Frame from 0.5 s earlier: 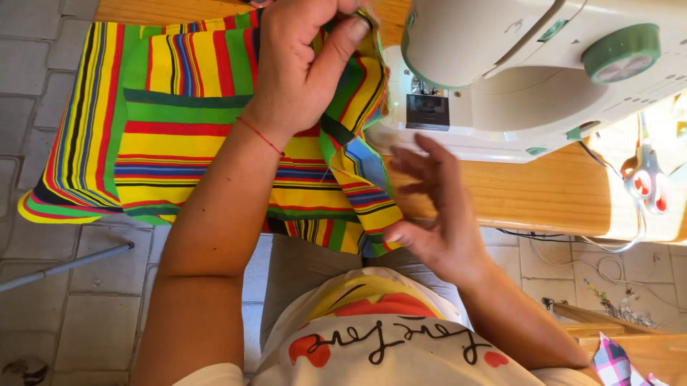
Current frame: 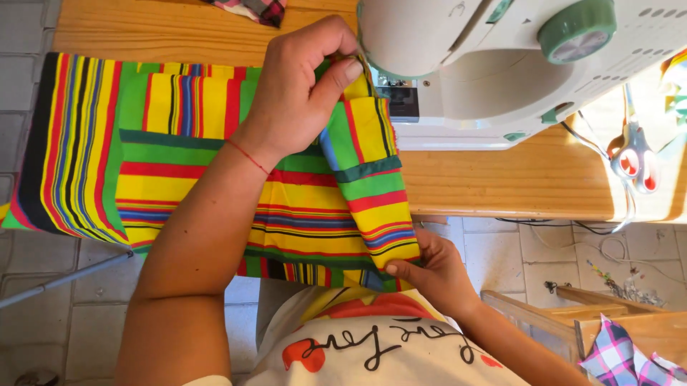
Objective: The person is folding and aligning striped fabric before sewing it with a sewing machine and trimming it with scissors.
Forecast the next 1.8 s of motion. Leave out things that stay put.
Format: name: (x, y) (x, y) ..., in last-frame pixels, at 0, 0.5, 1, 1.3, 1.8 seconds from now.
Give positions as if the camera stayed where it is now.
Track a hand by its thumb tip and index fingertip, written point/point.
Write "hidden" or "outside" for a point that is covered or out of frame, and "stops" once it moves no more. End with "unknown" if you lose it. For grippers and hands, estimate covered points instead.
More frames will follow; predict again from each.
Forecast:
left hand: (355, 61)/(345, 67) (379, 88)/(373, 94) (382, 101)/(371, 84) (388, 129)/(394, 105) (384, 132)/(402, 98)
right hand: (386, 266)/(383, 247) (449, 183)/(422, 183) (382, 139)/(379, 154) (382, 140)/(384, 151) (419, 133)/(413, 134)

